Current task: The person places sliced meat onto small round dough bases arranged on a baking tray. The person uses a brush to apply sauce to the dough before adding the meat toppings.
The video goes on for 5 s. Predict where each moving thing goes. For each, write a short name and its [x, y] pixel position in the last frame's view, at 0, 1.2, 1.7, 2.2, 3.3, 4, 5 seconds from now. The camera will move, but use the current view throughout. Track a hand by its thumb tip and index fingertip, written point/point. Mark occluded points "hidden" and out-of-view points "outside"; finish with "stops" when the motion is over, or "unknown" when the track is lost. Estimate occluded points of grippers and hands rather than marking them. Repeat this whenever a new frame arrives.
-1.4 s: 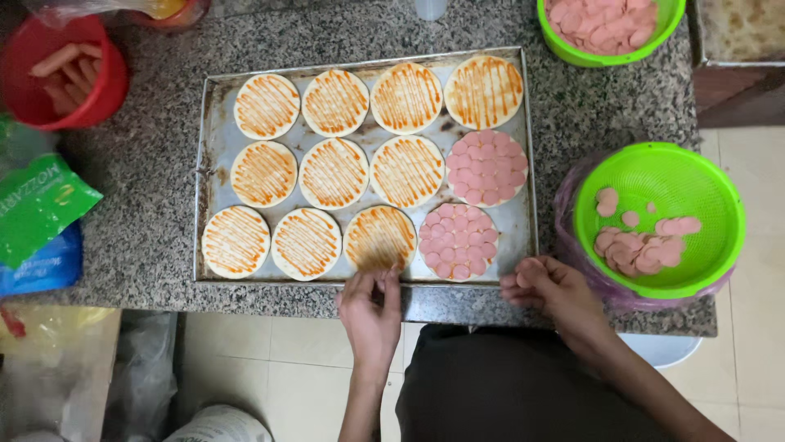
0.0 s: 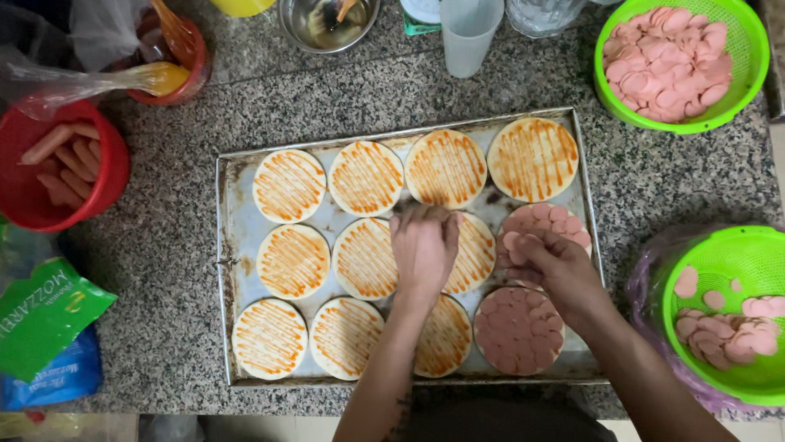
handful of pink meat slices: [516, 248] [502, 262] [506, 259] [498, 254] [496, 264] [500, 273] [495, 276]
round pink meat slice: hidden [432, 240] [456, 233] hidden [456, 236] stops
round pink meat slice: hidden hidden hidden [488, 253] [457, 252] stops
left hand: [457, 218]/[451, 223] [432, 238]/[429, 254] [454, 235]/[448, 240] [483, 255]/[483, 256] [453, 252]/[445, 257] [437, 266]/[433, 277] [486, 287]/[481, 283]
right hand: [519, 240]/[512, 235] [496, 257]/[493, 245] [507, 256]/[507, 251] [498, 249]/[498, 243] [499, 265]/[495, 260] [496, 273]/[493, 254] [493, 263]/[488, 266]

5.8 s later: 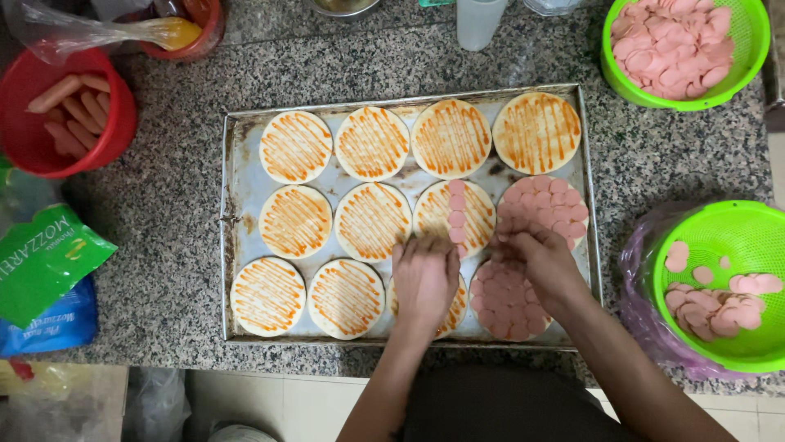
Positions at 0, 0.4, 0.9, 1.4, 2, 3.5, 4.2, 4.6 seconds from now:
handful of pink meat slices: [503, 241] [494, 240] [480, 241] [500, 230] hidden hidden hidden hidden
handful of pink meat slices: hidden hidden hidden hidden hidden [701, 280] [694, 283] [713, 292]
left hand: [459, 251]/[452, 252] [471, 244]/[466, 241] [468, 228]/[469, 226] [445, 188]/[439, 190] [443, 182]/[432, 189] [462, 255]/[461, 259] [466, 263]/[461, 270] [471, 266]/[469, 268]
right hand: [504, 237]/[499, 230] [493, 239]/[491, 233] [476, 238]/[474, 232] [499, 227]/[491, 223] [501, 228]/[492, 228] [697, 296]/[716, 254] [676, 283]/[684, 284] [727, 273]/[707, 259]

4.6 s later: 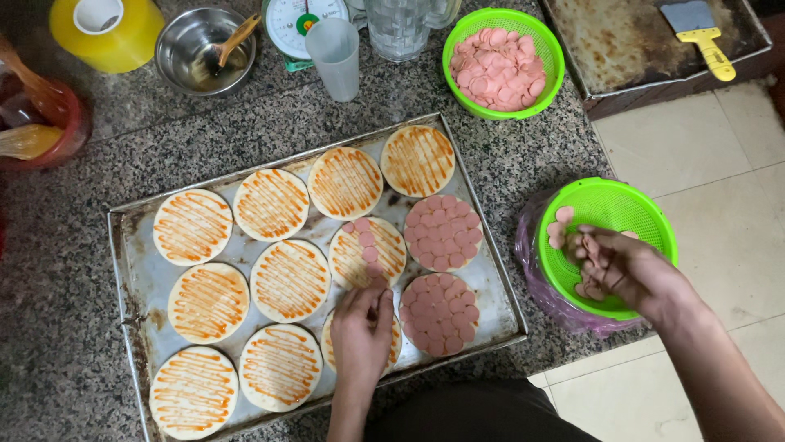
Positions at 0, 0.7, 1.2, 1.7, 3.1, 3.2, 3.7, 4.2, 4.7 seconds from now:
handful of pink meat slices: [591, 255] [428, 262] [398, 265] [411, 250] [397, 267] [399, 264] [394, 260] [391, 263] [385, 269]
left hand: [387, 293]/[387, 296] [417, 261]/[412, 253] [373, 267]/[375, 264] [337, 236]/[333, 235] [317, 248]/[320, 252] [336, 249]/[335, 253] [332, 246]/[326, 250] [330, 245]/[323, 257] [323, 267]/[326, 272]
right hand: [595, 237]/[580, 229] [429, 257]/[419, 241] [399, 257]/[394, 255] [408, 245]/[405, 246] [393, 268]/[387, 256] [397, 265]/[389, 253] [389, 263]/[384, 252] [386, 263]/[383, 254] [384, 279]/[375, 258]

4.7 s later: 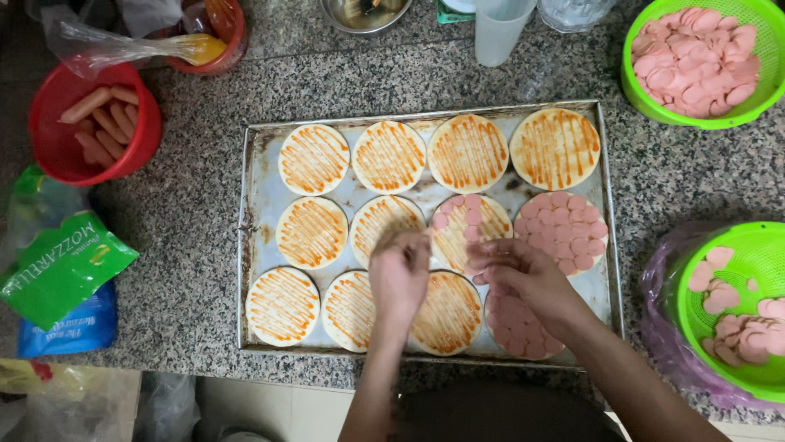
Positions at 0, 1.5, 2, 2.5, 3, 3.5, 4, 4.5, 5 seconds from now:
handful of pink meat slices: [488, 260] [495, 271] [500, 271] [501, 260] [490, 270] [496, 271] [513, 262] [505, 262] [490, 266]
left hand: [429, 240]/[431, 245] [427, 251]/[426, 255] [443, 252]/[435, 257] [465, 260]/[455, 278] [486, 277]/[477, 273] [487, 276]/[483, 277] [465, 266]/[460, 267] [455, 258]/[446, 256] [475, 258]/[472, 253]
right hand: [486, 270]/[480, 245] [496, 271]/[496, 241] [495, 271]/[499, 234] [498, 259]/[511, 223] [487, 264]/[483, 260] [492, 255]/[490, 265] [512, 250]/[507, 254] [501, 264]/[498, 259] [489, 262]/[482, 257]

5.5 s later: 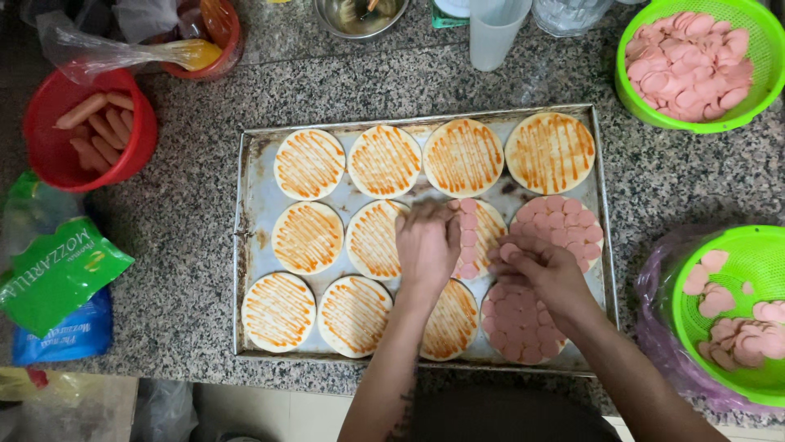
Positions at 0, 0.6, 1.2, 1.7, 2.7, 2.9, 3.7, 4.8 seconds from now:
handful of pink meat slices: [508, 253] [501, 255] [490, 260] [500, 257] hidden hidden hidden hidden
left hand: [456, 220]/[456, 217] [453, 217]/[445, 215] [481, 257]/[481, 256] [454, 235]/[446, 242] [441, 250]/[439, 254] [462, 252]/[458, 254] [451, 255]/[445, 259] [486, 282]/[483, 283]
right hand: [506, 254]/[499, 239] [499, 249]/[494, 246] [495, 260]/[487, 251] [499, 256]/[494, 250] [493, 260]/[483, 255] [497, 260]/[485, 255] [680, 247]/[660, 237] [766, 285]/[753, 275]

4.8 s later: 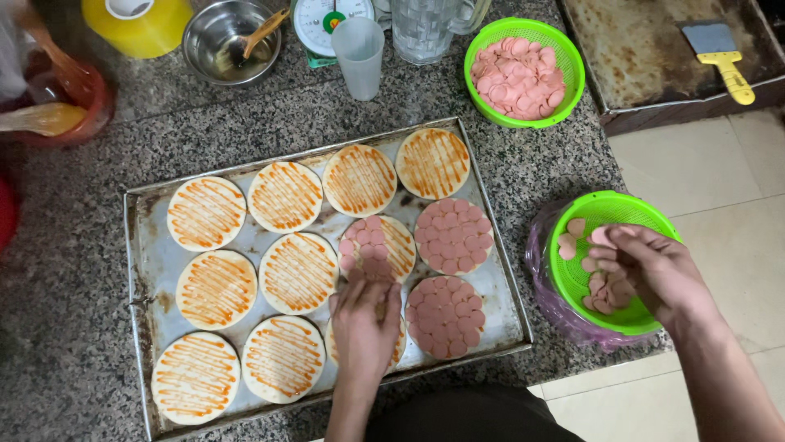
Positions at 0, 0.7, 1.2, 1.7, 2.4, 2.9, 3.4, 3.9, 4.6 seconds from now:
handful of pink meat slices: [610, 242] [436, 273] [434, 270] [419, 266] [411, 262] [408, 270] [407, 272] [402, 278] [412, 264]
left hand: [398, 288]/[396, 290] [420, 278]/[424, 266] [417, 287]/[421, 282] [343, 262]/[340, 270] [358, 251]/[353, 258] [334, 270]/[335, 275] [353, 257]/[343, 259] [392, 284]/[386, 277] [366, 276]/[367, 277]
right hand: [613, 237]/[603, 231] [432, 261]/[422, 261] [422, 268]/[418, 267] [423, 259]/[419, 260] [415, 253]/[409, 253] [404, 263]/[400, 266] [404, 269]/[404, 264] [399, 272]/[397, 269] [410, 267]/[409, 260]

